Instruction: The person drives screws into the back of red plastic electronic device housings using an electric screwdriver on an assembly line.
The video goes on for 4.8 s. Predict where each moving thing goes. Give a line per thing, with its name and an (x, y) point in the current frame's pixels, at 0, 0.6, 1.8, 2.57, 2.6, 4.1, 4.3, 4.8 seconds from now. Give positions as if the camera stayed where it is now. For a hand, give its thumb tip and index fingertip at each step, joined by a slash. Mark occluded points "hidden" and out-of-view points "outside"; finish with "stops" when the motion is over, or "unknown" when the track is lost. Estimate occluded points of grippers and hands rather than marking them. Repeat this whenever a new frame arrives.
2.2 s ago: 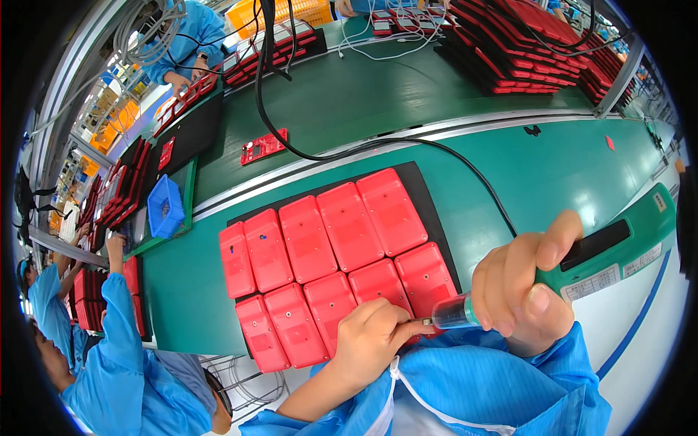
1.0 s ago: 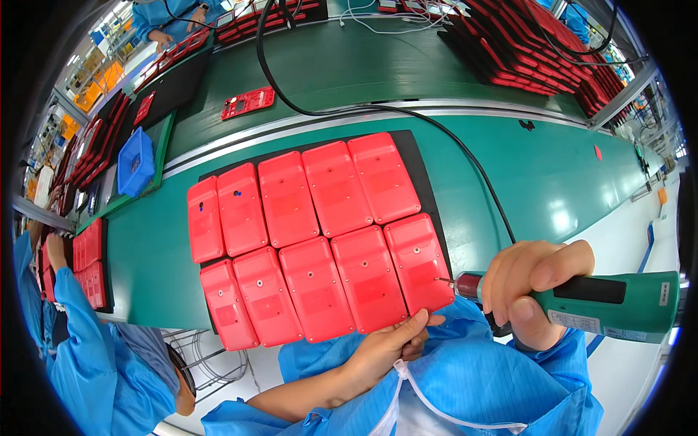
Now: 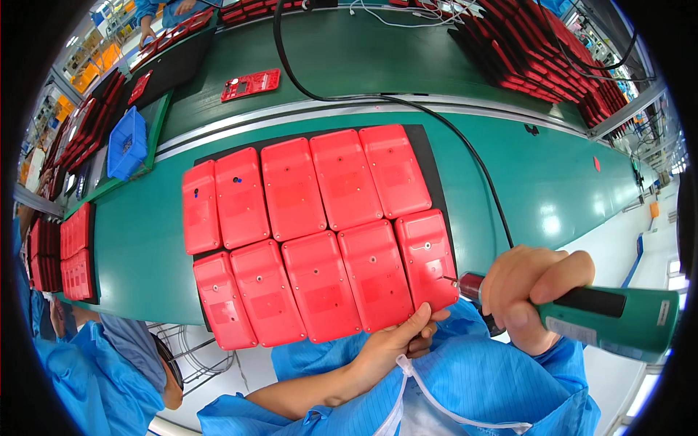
green electric screwdriver: (576, 311) (582, 308) (578, 383) (576, 370) (577, 363) (556, 412) (564, 395) (560, 362)
left hand: (422, 302)/(445, 321) (420, 311)/(444, 318) (349, 303)/(375, 322) (368, 322)/(399, 323) (369, 326)/(400, 322) (387, 324)/(411, 333) (384, 325)/(411, 335) (386, 343)/(408, 337)
right hand: (496, 313)/(539, 294) (503, 308)/(545, 290) (521, 407)/(592, 359) (527, 392)/(591, 338) (528, 385)/(591, 330) outside/(585, 397) (559, 423)/(600, 375) (502, 373)/(546, 331)

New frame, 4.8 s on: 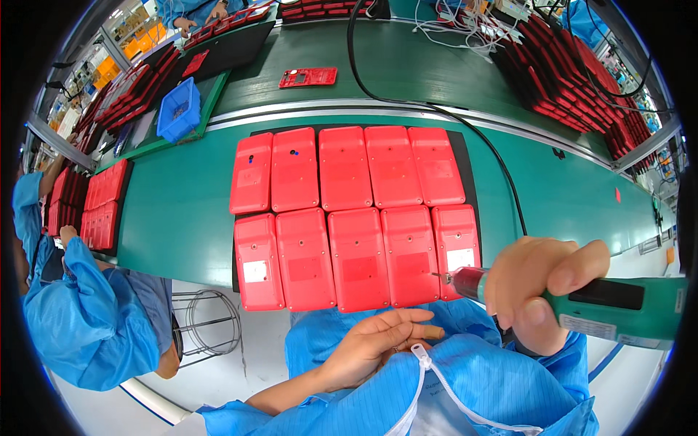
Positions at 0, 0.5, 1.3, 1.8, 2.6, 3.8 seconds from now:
green electric screwdriver: (578, 303) (557, 311) (560, 297) (564, 366) (564, 361) (490, 317)
left hand: (410, 321)/(430, 320) (399, 323)/(415, 334) (390, 313)/(408, 315) (363, 291)/(392, 304) (377, 298)/(402, 321) (353, 318)/(375, 311)
right hand: (529, 311)/(564, 277) (473, 314)/(515, 288) (451, 289)/(489, 269) (490, 390)/(556, 349) (486, 384)/(544, 350) (413, 318)/(448, 300)

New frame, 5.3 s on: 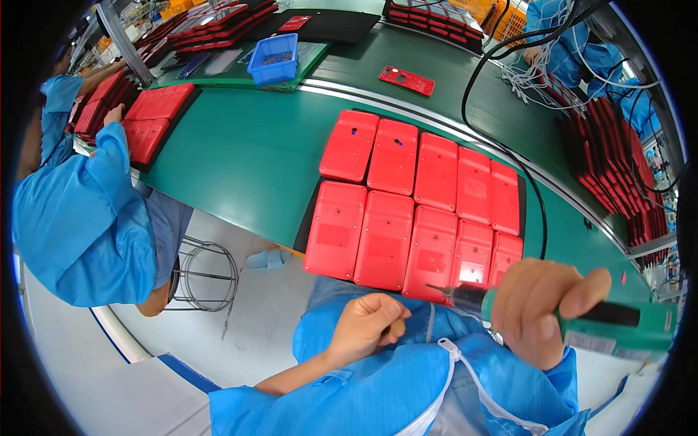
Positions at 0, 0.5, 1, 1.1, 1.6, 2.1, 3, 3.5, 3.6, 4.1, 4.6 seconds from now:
green electric screwdriver: (573, 318) (572, 311) (565, 303) (565, 301) (552, 288) (543, 281) (504, 243) (486, 244) (493, 261) (501, 275) (478, 346)
left hand: (397, 301)/(405, 317) (418, 325)/(405, 319) (415, 326)/(403, 319) (419, 328)/(407, 321) (417, 323)/(407, 312) (416, 321)/(399, 312) (354, 309)/(370, 299) (350, 303)/(365, 298) (349, 298)/(363, 300) (348, 296)/(362, 307) (342, 290)/(364, 305)
right hand: (526, 326)/(570, 299) (535, 338)/(575, 295) (521, 336)/(551, 295) (519, 335)/(550, 294) (521, 316)/(544, 274) (512, 309)/(538, 272) (454, 253)/(486, 224) (418, 254)/(460, 222) (414, 265)/(449, 238) (424, 278)/(469, 247) (432, 372)/(475, 326)

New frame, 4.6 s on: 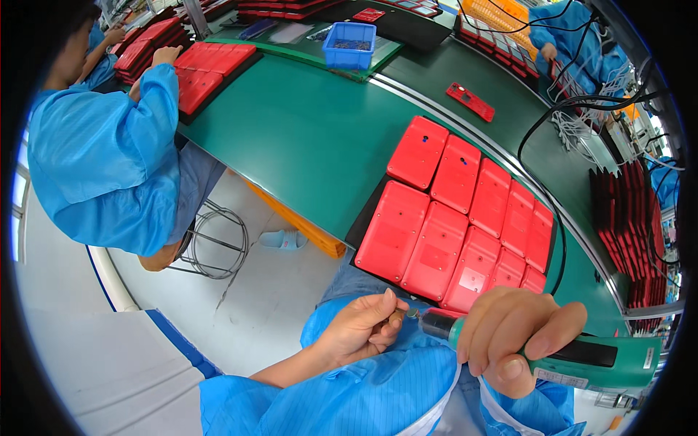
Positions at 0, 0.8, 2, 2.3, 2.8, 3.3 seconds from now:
green electric screwdriver: (545, 353) (533, 354) (500, 182) (500, 167) (608, 226) (556, 280)
left hand: (386, 289)/(404, 308) (387, 293)/(407, 308) (369, 254)/(383, 256) (368, 253)/(382, 256) (338, 244)/(350, 262) (361, 242)/(371, 261)
right hand: (507, 374)/(543, 338) (506, 377)/(538, 341) (403, 196)/(428, 176) (393, 197)/(411, 201) (602, 217)/(592, 175) (543, 291)/(538, 280)

